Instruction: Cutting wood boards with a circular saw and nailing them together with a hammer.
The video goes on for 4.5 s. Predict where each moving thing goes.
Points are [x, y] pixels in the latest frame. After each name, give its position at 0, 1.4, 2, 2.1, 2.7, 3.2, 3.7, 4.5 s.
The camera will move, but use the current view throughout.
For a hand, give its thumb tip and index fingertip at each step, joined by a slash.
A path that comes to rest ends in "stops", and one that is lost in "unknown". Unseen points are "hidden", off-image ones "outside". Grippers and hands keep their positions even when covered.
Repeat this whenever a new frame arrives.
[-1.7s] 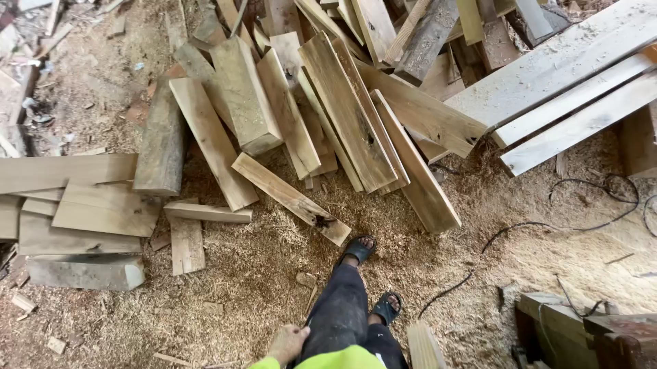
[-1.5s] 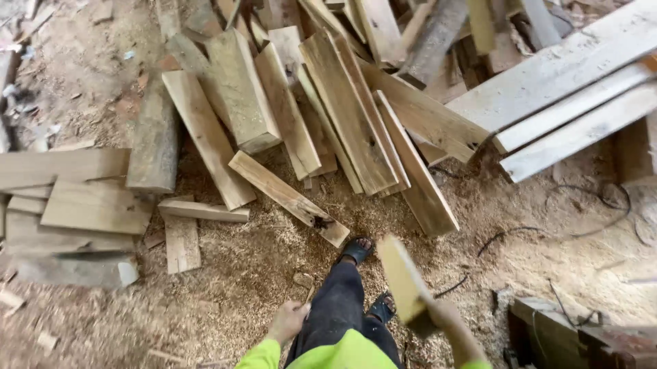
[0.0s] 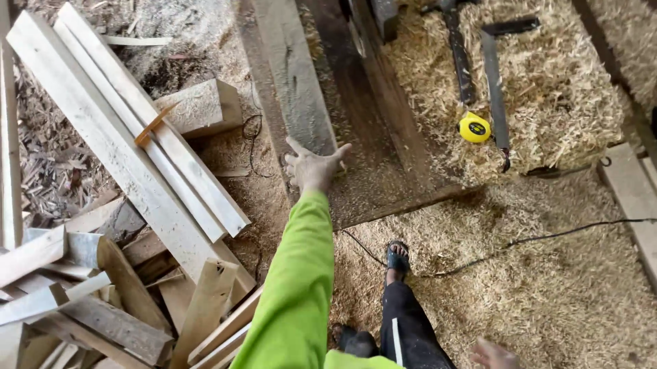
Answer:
weathered wooden beam with a knot hole: [293, 72] [348, 205] [350, 200] [353, 202] [358, 218] [365, 233] [346, 242] [301, 208]
left hand: [348, 150]/[282, 139] [358, 265]/[329, 234] [345, 189]/[322, 167] [309, 170]/[281, 164] [356, 327]/[357, 312] [344, 317]/[356, 315] outside/[344, 342] [189, 360]/[218, 335]
right hand: [480, 340]/[479, 346] [395, 303]/[388, 294] [407, 299]/[401, 281] [411, 298]/[402, 281] [425, 311]/[401, 300] [424, 353]/[398, 338] [387, 356]/[361, 347] [368, 146]/[385, 133]

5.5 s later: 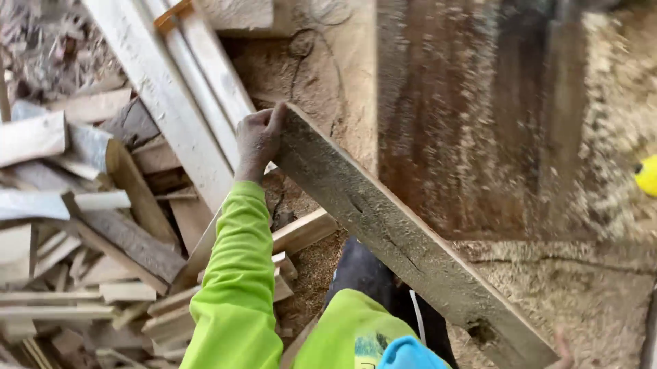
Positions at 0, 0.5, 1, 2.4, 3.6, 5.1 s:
weathered wooden beam with a knot hole: [411, 246] [472, 279] [529, 195] [543, 115] [562, 62] [565, 27]
left hand: [280, 106]/[281, 117] [415, 145]/[387, 131] [552, 141]/[496, 107] [555, 40]/[500, 15] [559, 71]/[512, 49] [562, 52]/[515, 29]

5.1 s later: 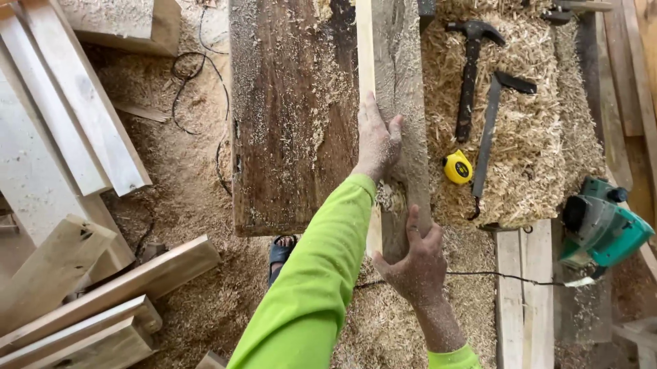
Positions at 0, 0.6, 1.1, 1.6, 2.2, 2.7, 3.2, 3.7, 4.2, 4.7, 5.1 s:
weathered wooden beam with a knot hole: [394, 97] [395, 90] [392, 84] [393, 75] [396, 62] [396, 55] [394, 44] [392, 72] [393, 85] [392, 75] [395, 62]
left hand: [397, 116]/[364, 91] [398, 108]/[364, 84] [398, 102]/[364, 76] [398, 93]/[364, 68] [403, 82]/[368, 57] [404, 76]/[369, 51] [383, 62]/[373, 54] [287, 127]/[251, 106] [257, 154]/[235, 161] stops
right hand: [380, 253]/[421, 202] [380, 247]/[421, 193] [379, 239]/[421, 184] [380, 231]/[422, 175] [379, 220]/[423, 163] [378, 213]/[423, 157] [369, 199]/[406, 142] [387, 183]/[408, 151] [385, 162]/[404, 125] [383, 152]/[401, 117] [385, 141]/[403, 105]

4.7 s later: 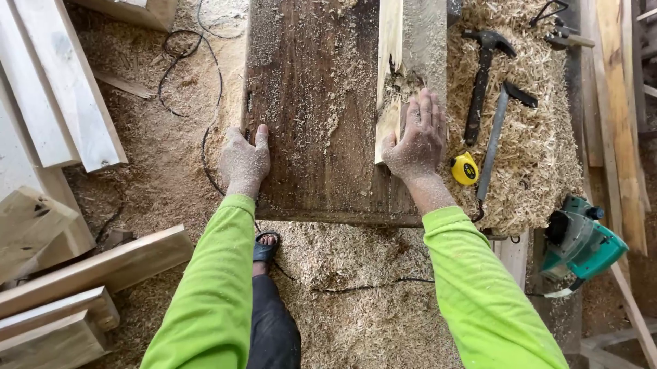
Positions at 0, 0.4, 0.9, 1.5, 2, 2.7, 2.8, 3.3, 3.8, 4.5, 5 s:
weathered wooden beam with a knot hole: [413, 51] [416, 40] [415, 34] [413, 19] [413, 16] [417, 6] [417, 7] outside outside [403, 17] [403, 19]
left hand: [263, 127]/[239, 136] [263, 127]/[239, 136] [261, 130]/[236, 136] [258, 134]/[236, 143] [259, 136]/[235, 144] [261, 141]/[236, 149] [261, 141]/[235, 148] [258, 141]/[231, 149] [256, 143]/[228, 148] [386, 76]/[385, 66] [376, 76]/[377, 65]
right hand: [396, 131]/[417, 96] [398, 121]/[419, 85] [397, 107]/[418, 73] [394, 94]/[416, 59] [395, 79]/[417, 47] [402, 70]/[424, 34] [402, 67]/[424, 32] [397, 54]/[429, 0] [396, 48]/outside [416, 96]/[428, 76] [425, 69]/[426, 71]

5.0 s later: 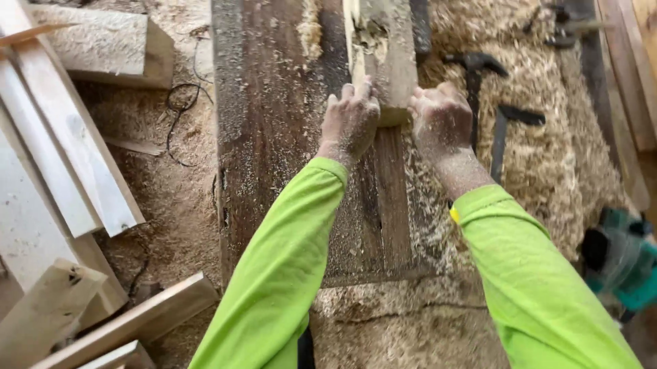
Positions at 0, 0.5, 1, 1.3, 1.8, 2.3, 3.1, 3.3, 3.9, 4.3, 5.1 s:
weathered wooden beam with a knot hole: [381, 46] [377, 43] [377, 28] [378, 32] [386, 36] [387, 40] [373, 7] [369, 4] [379, 5] [375, 1] outside
left hand: [361, 108]/[362, 95] [363, 99]/[366, 90] [364, 92]/[365, 88] [360, 83]/[366, 78] [349, 63]/[357, 55] [351, 57]/[359, 52] [350, 38]/[353, 39] [346, 41]/[355, 33] [348, 25]/[354, 27] [349, 16]/[354, 18] outside
right hand: [412, 97]/[415, 99] [409, 97]/[410, 94] [410, 85]/[411, 86] [409, 89]/[412, 86] [389, 235]/[407, 215] [378, 253]/[409, 226] [381, 255]/[409, 226] [380, 254]/[408, 227] [379, 254]/[409, 227] [380, 251]/[409, 223] [371, 269]/[398, 242]

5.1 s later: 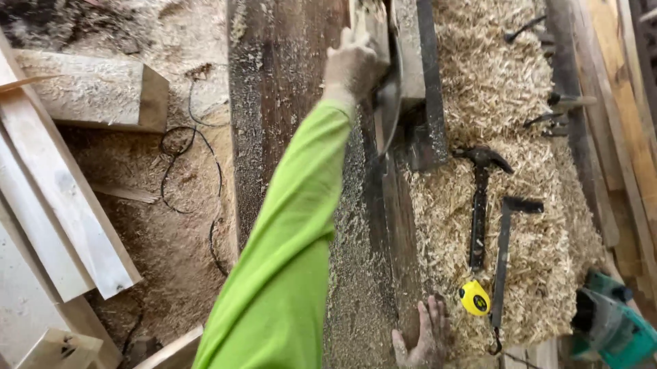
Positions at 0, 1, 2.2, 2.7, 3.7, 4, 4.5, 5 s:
weathered wooden beam with a knot hole: [370, 23] [310, 6] [336, 278] [359, 266] outside outside outside outside
left hand: [358, 55]/[357, 48] [325, 71]/[278, 28] outside outside outside outside outside outside
right hand: [398, 334]/[424, 307] [402, 327]/[425, 303] [509, 357]/[512, 340] outside outside outside outside outside

